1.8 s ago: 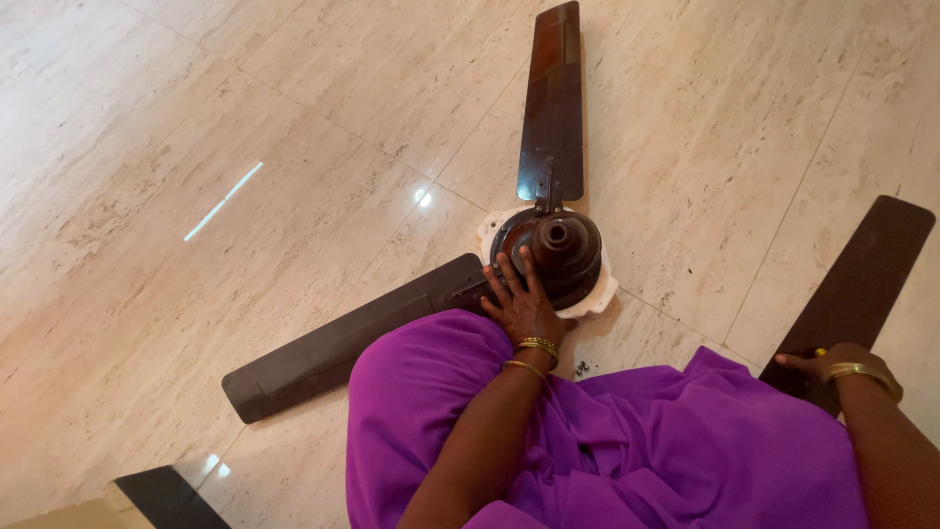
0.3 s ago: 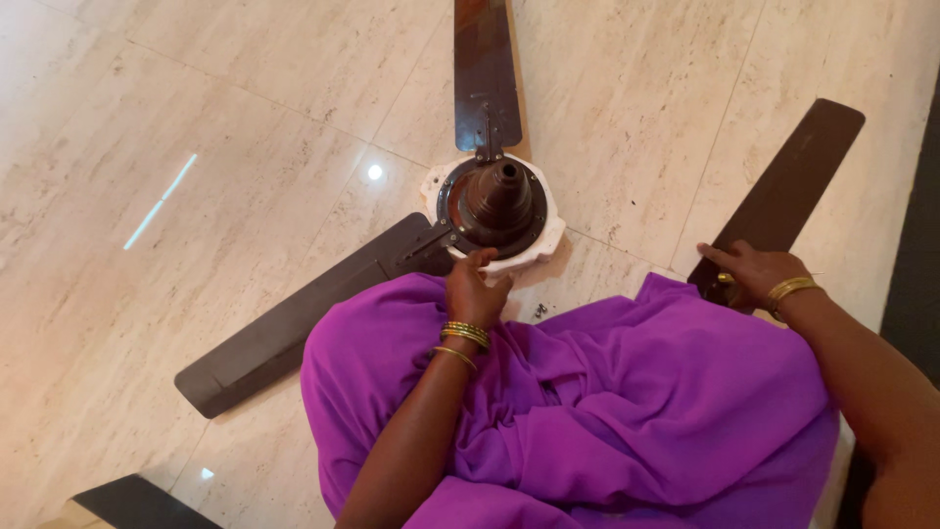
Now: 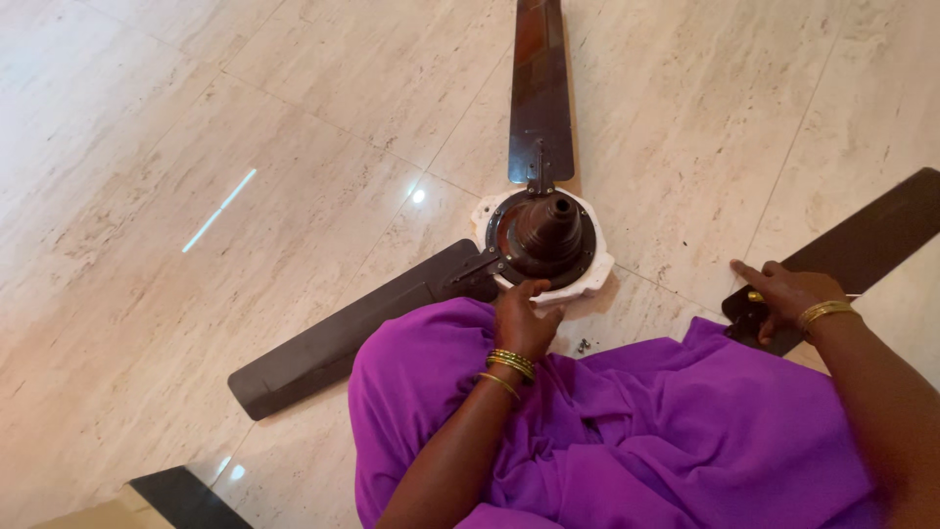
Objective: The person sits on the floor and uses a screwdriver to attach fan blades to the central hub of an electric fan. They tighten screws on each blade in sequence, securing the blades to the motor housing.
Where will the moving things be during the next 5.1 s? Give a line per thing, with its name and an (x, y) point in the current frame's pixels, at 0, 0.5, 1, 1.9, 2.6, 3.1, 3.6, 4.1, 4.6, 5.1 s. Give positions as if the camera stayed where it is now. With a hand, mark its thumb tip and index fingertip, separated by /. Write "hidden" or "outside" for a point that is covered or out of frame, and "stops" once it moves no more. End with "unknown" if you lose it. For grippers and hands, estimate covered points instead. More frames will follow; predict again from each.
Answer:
dark brown fan blade: (837, 257) (805, 269) (831, 283) (812, 277) (810, 276) (775, 297) (777, 292) (784, 307) (790, 325) (792, 338)
yellow-handled screwdriver: (759, 297) (713, 267) (692, 278) (690, 271) (707, 284) (667, 292) (656, 271) (663, 269) stops
left hand: (563, 309)/(547, 284) (580, 330)/(568, 303) (586, 342)/(582, 314) (574, 381)/(580, 375) (574, 372)/(576, 366) (577, 369)/(579, 365) (573, 370)/(577, 363) (577, 373)/(579, 367) (583, 370)/(585, 366) (583, 369)/(582, 364)
right hand: (740, 279)/(757, 286) (684, 299)/(711, 252) (665, 303)/(691, 266) (665, 312)/(691, 259) (695, 303)/(720, 291) (652, 307)/(678, 298) (644, 319)/(658, 246) (650, 320)/(661, 251) (649, 321)/(662, 259) (652, 316)/(674, 268)

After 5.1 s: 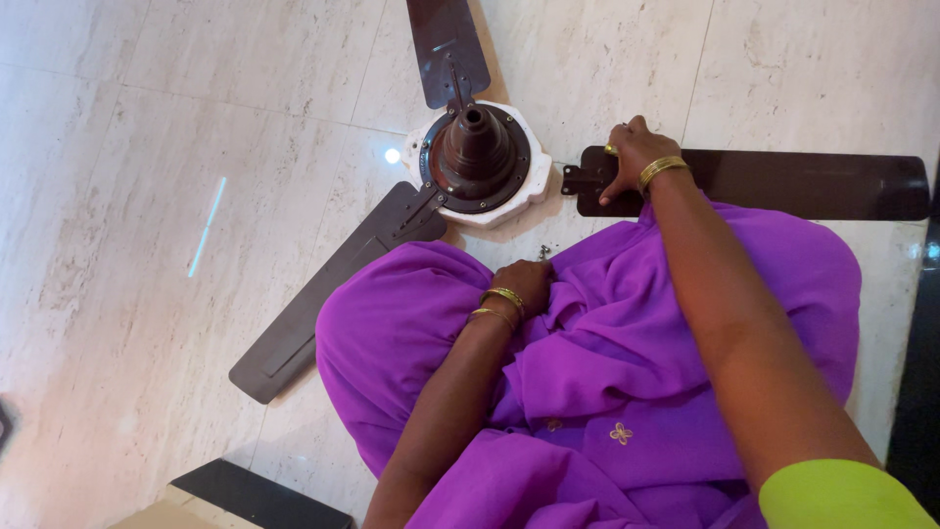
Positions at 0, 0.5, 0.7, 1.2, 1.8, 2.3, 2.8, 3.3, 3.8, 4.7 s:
dark brown fan blade: (749, 182) (744, 188) (729, 183) (694, 166) (684, 181) (686, 186) (689, 186) (688, 185) (687, 183) (676, 185)
yellow-handled screwdriver: (611, 150) (620, 146) (608, 140) (584, 126) (576, 143) (578, 164) (561, 203) (554, 194) (554, 188) (544, 202)
left hand: (548, 281)/(548, 276) (548, 283)/(550, 280) (551, 282)/(550, 279) (550, 274)/(552, 269) (543, 248)/(538, 226) (542, 250)/(538, 234) (543, 249)/(540, 235) (544, 249)/(542, 238) (540, 251)/(542, 239) (543, 261)/(542, 245)
right hand: (604, 206)/(616, 146) (595, 163)/(623, 155) (581, 153)/(617, 153) (554, 137)/(591, 144) (554, 150)/(577, 146) (548, 173)/(572, 152) (559, 206)/(544, 172) (561, 193)/(541, 170) (559, 189)/(546, 166) (551, 198)/(537, 174)

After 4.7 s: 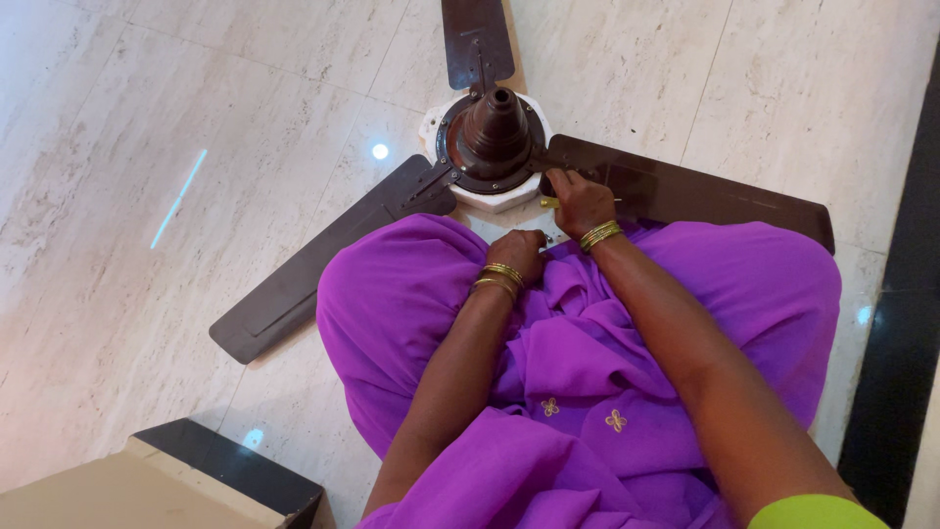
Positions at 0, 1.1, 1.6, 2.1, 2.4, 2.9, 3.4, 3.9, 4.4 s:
yellow-handled screwdriver: (552, 201) (561, 205) (555, 223) (537, 227) (537, 227) (543, 207) (530, 206) (550, 188) (545, 194)
left hand: (544, 257)/(544, 243) (533, 245)/(532, 239) (532, 250)/(526, 244) (526, 250)/(522, 243) (525, 247)/(521, 243) (525, 226)/(530, 212) (512, 223)/(517, 217) (512, 231)/(515, 221) (527, 207)/(518, 191)
right hand: (559, 199)/(550, 174) (561, 206)/(555, 176) (548, 233)/(560, 226) (549, 233)/(549, 229) (545, 231)/(548, 222) (524, 218)/(527, 215) (521, 211)/(528, 205) (532, 195)/(531, 196) (527, 198)/(528, 201)

